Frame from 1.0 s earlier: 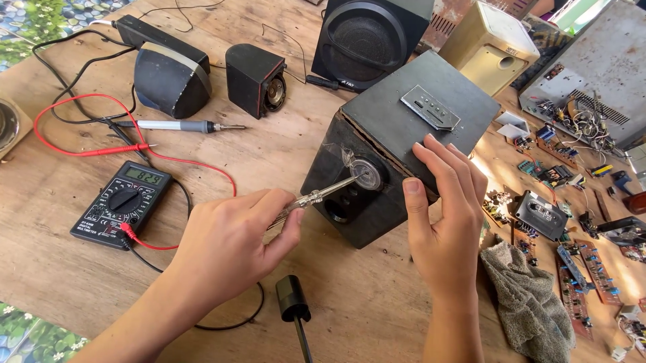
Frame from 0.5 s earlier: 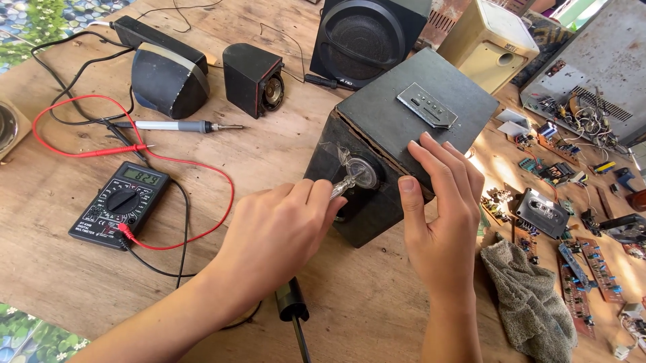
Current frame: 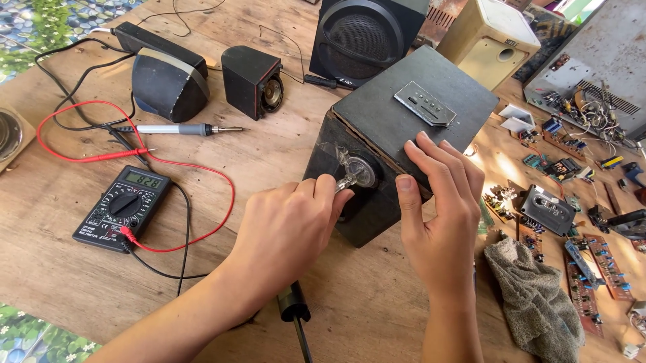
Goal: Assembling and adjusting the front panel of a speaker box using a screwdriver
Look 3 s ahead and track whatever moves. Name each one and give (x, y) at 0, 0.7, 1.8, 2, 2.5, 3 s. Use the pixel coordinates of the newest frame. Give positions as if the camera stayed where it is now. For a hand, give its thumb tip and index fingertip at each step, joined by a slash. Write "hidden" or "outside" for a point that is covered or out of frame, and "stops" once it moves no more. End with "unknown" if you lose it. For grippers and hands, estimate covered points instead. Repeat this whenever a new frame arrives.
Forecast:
clear-handled screwdriver: (341, 185) (349, 185) (317, 215) (320, 209) stops
left hand: (348, 194)/(316, 209) (356, 196)/(327, 206) (317, 232)/(281, 253) (318, 225)/(282, 247) (323, 228)/(285, 249) (320, 222)/(285, 241)
right hand: (403, 177)/(407, 149) (382, 180)/(407, 150) stops

